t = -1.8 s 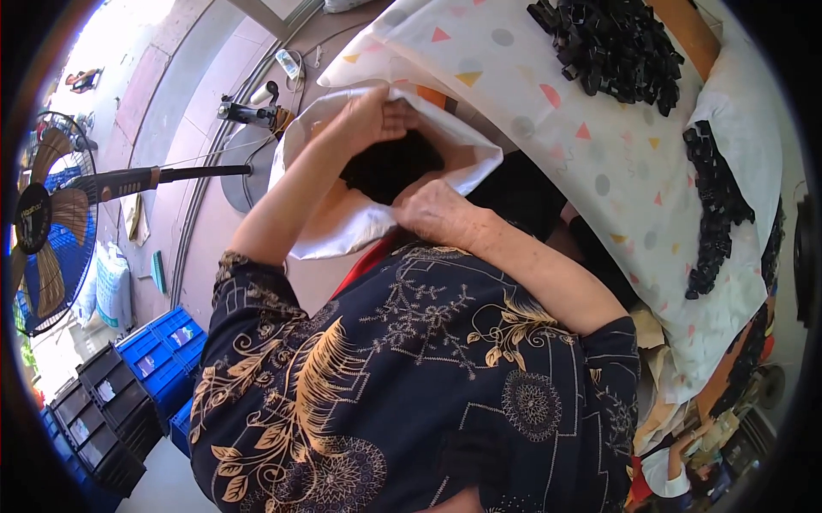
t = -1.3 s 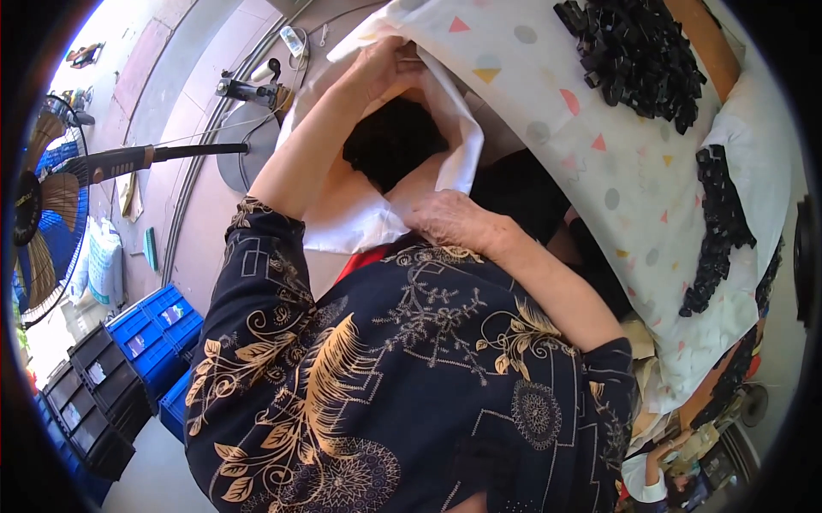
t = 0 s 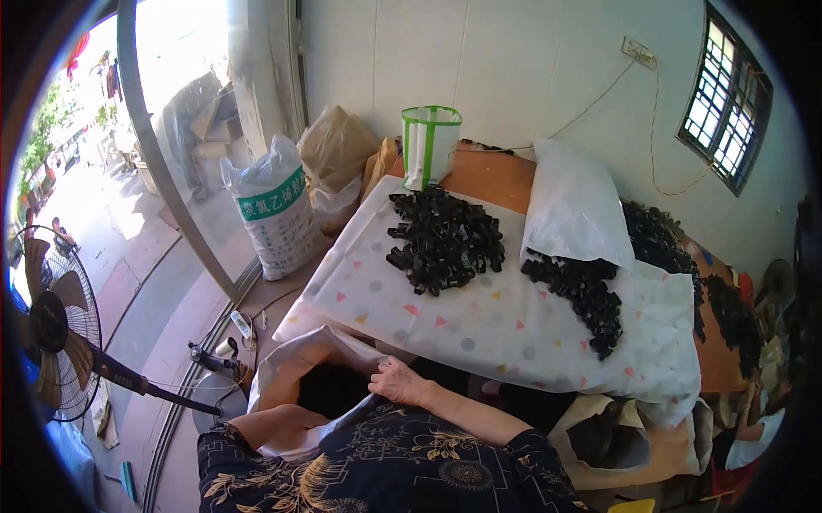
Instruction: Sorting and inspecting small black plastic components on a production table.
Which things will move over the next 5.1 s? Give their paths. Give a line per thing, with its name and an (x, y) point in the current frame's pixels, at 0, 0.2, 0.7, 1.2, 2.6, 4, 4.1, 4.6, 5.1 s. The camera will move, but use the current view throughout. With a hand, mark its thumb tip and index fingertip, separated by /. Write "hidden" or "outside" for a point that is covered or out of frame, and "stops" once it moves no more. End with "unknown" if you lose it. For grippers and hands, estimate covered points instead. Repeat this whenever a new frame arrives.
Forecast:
white sack with brown lining: (319, 389) (311, 386) (312, 387) (308, 382) (361, 353) stops
patterned white tablecloth: (495, 314) (495, 314) (495, 314) (495, 314) (495, 314) (509, 379) (521, 373) (555, 379) (555, 382)
left hand: (383, 372)/(397, 349) (349, 416)/(360, 386) (337, 436)/(343, 407) (320, 438)/(329, 436) (592, 462)/(616, 457) (438, 373)/(459, 359) (442, 370)/(463, 355) (441, 356)/(458, 341) (434, 355)/(448, 342)
right hand: (379, 390)/(381, 390) (379, 388)/(381, 389) (391, 389)/(386, 389) (380, 392)/(376, 392) (591, 307)/(605, 304) (639, 346)/(648, 337) (634, 345)/(643, 335) (625, 380)/(633, 365) (683, 399)/(689, 407)

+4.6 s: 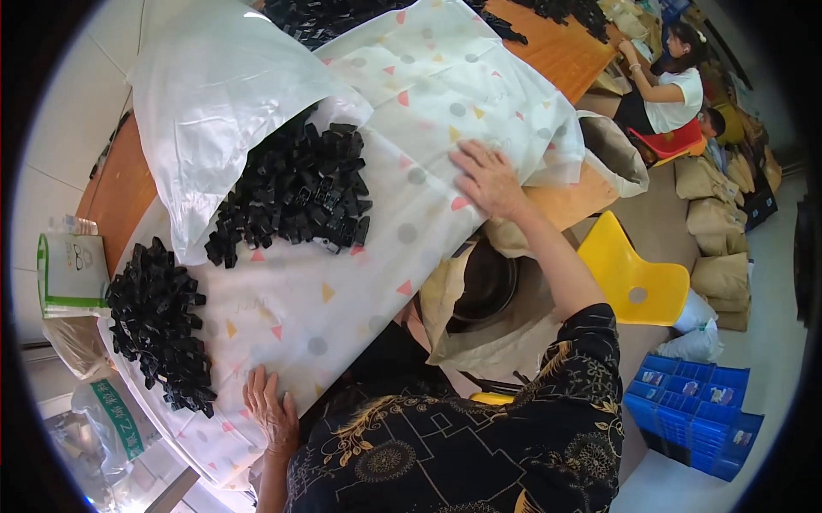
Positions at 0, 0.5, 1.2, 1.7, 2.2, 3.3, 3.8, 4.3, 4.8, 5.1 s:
patterned white tablecloth: (385, 244) (392, 223) (402, 222) (395, 228) (334, 278) (342, 292) stops
brown paper sack: (485, 305) (485, 305) (485, 305) (485, 305) (485, 305) (456, 276) (486, 295) (519, 290) (525, 302) (527, 287)
left hand: (283, 398)/(272, 376) (280, 404)/(270, 384) (284, 407)/(274, 388) (289, 412)/(280, 393) (293, 401)/(279, 381) (287, 395)/(271, 373) (405, 387)/(404, 371) (445, 299)/(442, 272) (503, 279)/(515, 266) (480, 341)/(481, 340)
right hand: (462, 179)/(456, 154) (559, 119)/(573, 120) (567, 106)/(574, 103) (435, 93)/(431, 73) (430, 149)/(422, 118) (399, 285)/(403, 266) (523, 273)/(521, 266) (581, 279)/(583, 273) (568, 294)/(568, 285) (595, 273)/(589, 263)

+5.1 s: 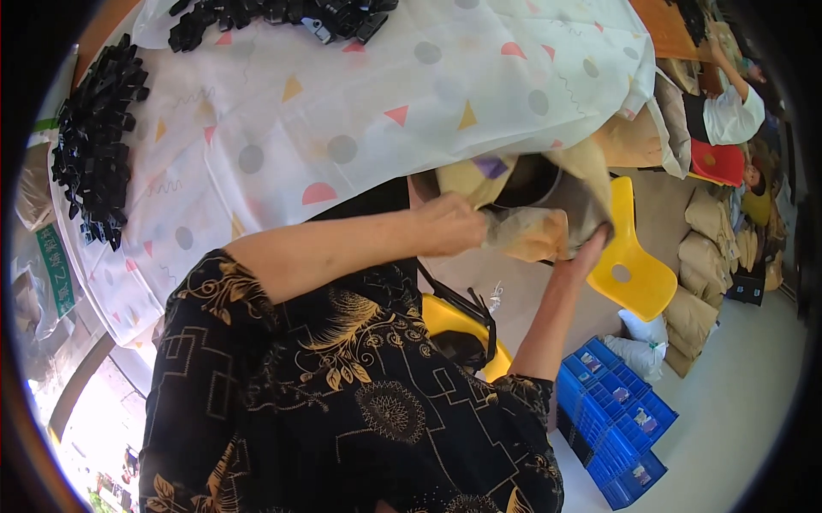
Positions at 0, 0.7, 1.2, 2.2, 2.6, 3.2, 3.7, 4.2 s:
brown paper sack: (527, 199) (529, 227) (552, 190) (509, 186) (488, 220) (453, 231) stops
left hand: (458, 232)/(459, 232) (442, 248)/(454, 235) (461, 274)/(443, 269) (407, 268)/(396, 270) (376, 279)/(369, 275) (242, 150)/(234, 132) (230, 62)/(223, 45) (150, 89)/(156, 74)
right hand: (606, 220)/(601, 208) (628, 235)/(621, 224) (664, 204)/(656, 195) (605, 186)/(602, 175) (594, 178)/(607, 168) outside outside (238, 66)/(227, 49)

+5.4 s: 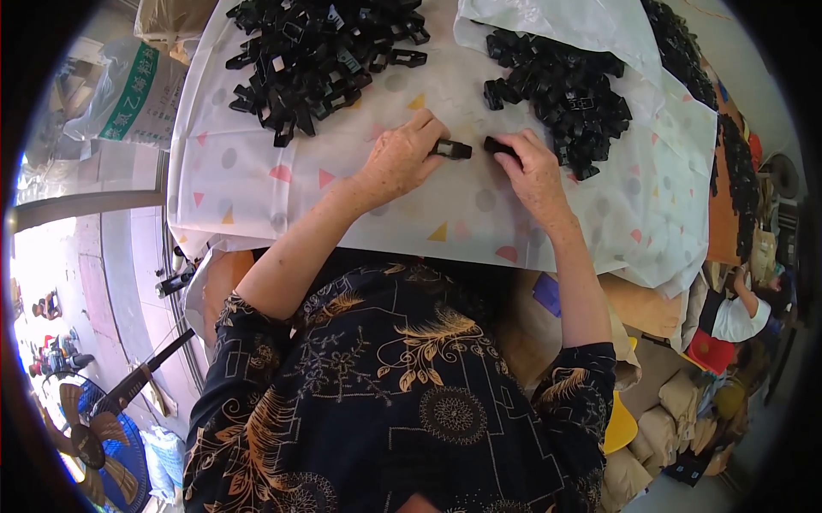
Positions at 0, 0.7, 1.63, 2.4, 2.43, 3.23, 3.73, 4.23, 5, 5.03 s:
black plastic frame piece: (450, 149) (430, 140) (481, 141) (481, 141) (481, 141) (481, 141) (492, 176) (498, 147) hidden hidden
black plastic insert piece: (498, 147) (449, 149) hidden hidden hidden hidden hidden hidden hidden hidden
black plastic frame piece: (407, 58) (407, 58) (455, 76) (464, 112) (464, 113) (494, 117) (494, 117) (497, 120) hidden hidden
black plastic insert piece: (493, 95) (493, 95) (487, 94) (479, 116) (479, 117) hidden hidden hidden hidden hidden
left hand: (439, 158)/(444, 136) (436, 159)/(441, 137) (444, 86)/(451, 70) (461, 129)/(468, 87) (461, 129)/(469, 87) (459, 136)/(466, 108) (451, 186)/(454, 170) (476, 152)/(491, 112) (341, 234)/(336, 221) (318, 243)/(310, 231)
right hand: (498, 156)/(496, 137) (464, 160)/(456, 142) (510, 95)/(492, 82) (488, 121)/(479, 103) (489, 122)/(480, 105) (567, 127)/(571, 106) (548, 192)/(549, 184) (559, 187)/(560, 183) (534, 142)/(535, 124) (529, 144)/(529, 132)

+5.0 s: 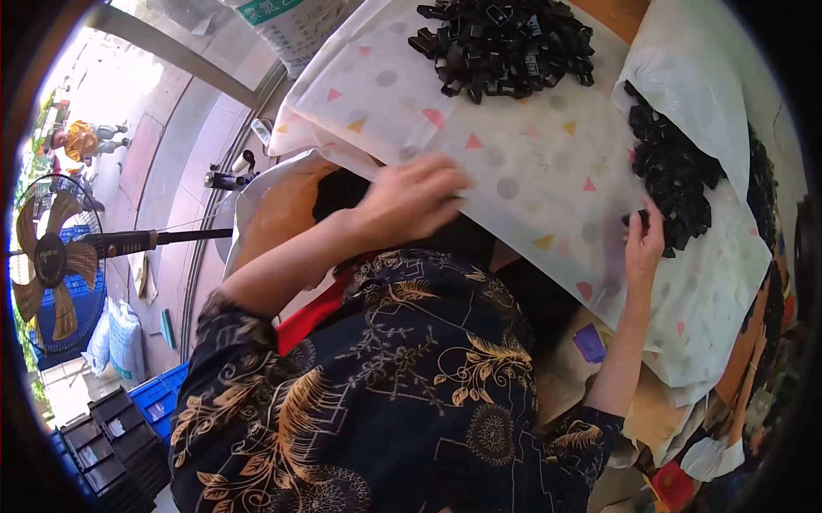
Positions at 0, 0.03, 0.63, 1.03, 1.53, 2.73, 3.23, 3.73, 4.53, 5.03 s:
black plastic frame piece: hidden hidden hidden hidden (584, 128) (578, 193) (593, 229) stops
black plastic insert piece: (637, 221) (630, 219) (617, 214) (620, 212) (616, 216) (574, 195) hidden hidden hidden hidden
black plastic frame piece: hidden hidden hidden (556, 141) (568, 155) (568, 155) (556, 144) (630, 189) (617, 186) (611, 207)
black plastic insert piece: hidden hidden hidden hidden hidden (669, 249) (666, 247) (656, 255) (624, 198) hidden
left hand: (456, 202)/(462, 186) (429, 199)/(431, 182) (407, 98)/(428, 73) (520, 128)/(533, 108) (540, 134)/(556, 134) (559, 196)/(569, 180) (542, 137)/(544, 119) (606, 175)/(622, 174) (591, 199)/(604, 185) (586, 214)/(596, 196)
right hand: (632, 212)/(639, 197) (628, 212)/(631, 202) (613, 212)/(621, 210) (615, 209)/(623, 206) (614, 218)/(621, 212) (577, 216)/(580, 192) (662, 256)/(675, 244) (651, 258)/(657, 248) (612, 212)/(619, 195) (617, 233)/(631, 213)

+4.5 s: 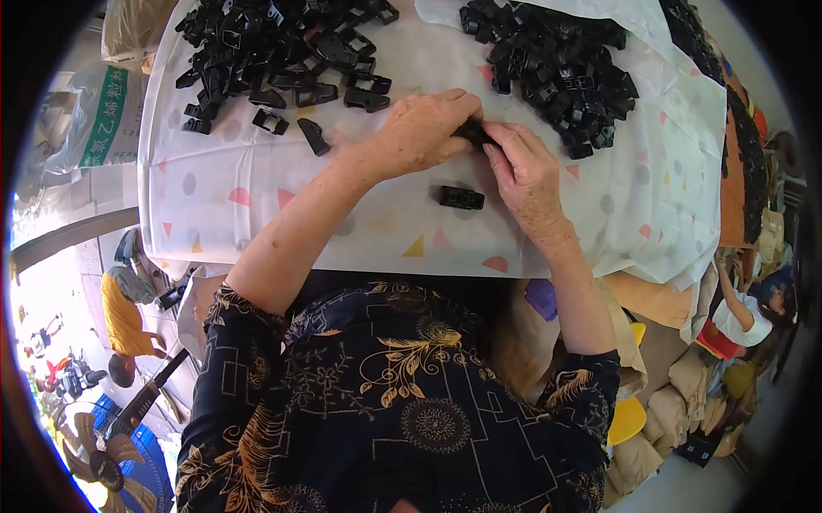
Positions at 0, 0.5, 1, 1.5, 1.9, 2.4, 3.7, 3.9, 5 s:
black plastic frame piece: (467, 130) (474, 157) (477, 166) (477, 166) (477, 166) (477, 166) (477, 166) (477, 166) hidden
black plastic frame piece: (366, 99) (366, 99) (372, 98) (501, 136) (485, 125) (481, 127) (485, 136) (478, 133) (464, 174)
black plastic insert piece: hidden hidden (587, 145) (551, 136) (500, 132) (496, 137) hidden hidden hidden
left hand: (461, 143)/(469, 117) (460, 165)/(464, 136) (366, 99)/(367, 83) (481, 135)/(487, 110) (473, 135)/(478, 113) (474, 141)/(478, 115) (470, 133)/(472, 110) (475, 141)/(477, 117) (450, 209)/(470, 178)
right hand: (491, 146)/(489, 125) (512, 164)/(515, 136) (584, 154)/(584, 139) (557, 151)/(559, 127) (510, 138)/(504, 119) (511, 149)/(501, 127) (508, 113)/(494, 95) (491, 81)/(484, 65) (492, 134)/(493, 110)

